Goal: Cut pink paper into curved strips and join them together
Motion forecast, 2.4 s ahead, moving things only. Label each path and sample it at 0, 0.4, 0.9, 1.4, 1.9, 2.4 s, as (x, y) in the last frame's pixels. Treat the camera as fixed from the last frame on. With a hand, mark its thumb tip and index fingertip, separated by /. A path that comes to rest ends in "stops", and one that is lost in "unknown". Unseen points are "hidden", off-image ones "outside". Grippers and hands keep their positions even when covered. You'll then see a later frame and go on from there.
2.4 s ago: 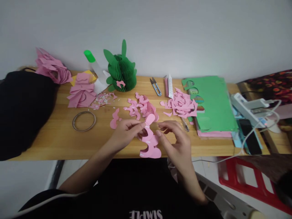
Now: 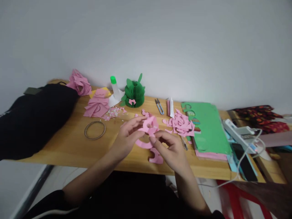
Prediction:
pink folded paper cutout with curved tail: (149, 130) (151, 122) (156, 121) (155, 119) (156, 130) (163, 128)
left hand: (145, 132)/(148, 120) (154, 115)/(156, 108) (157, 116)/(159, 106) (159, 116)/(156, 107) (162, 115)/(160, 111) (163, 118)/(157, 114)
right hand: (150, 138)/(149, 142) (158, 121)/(158, 121) (162, 117)/(169, 103) (161, 120)/(168, 111) (164, 123)/(163, 124) (166, 120)/(168, 119)

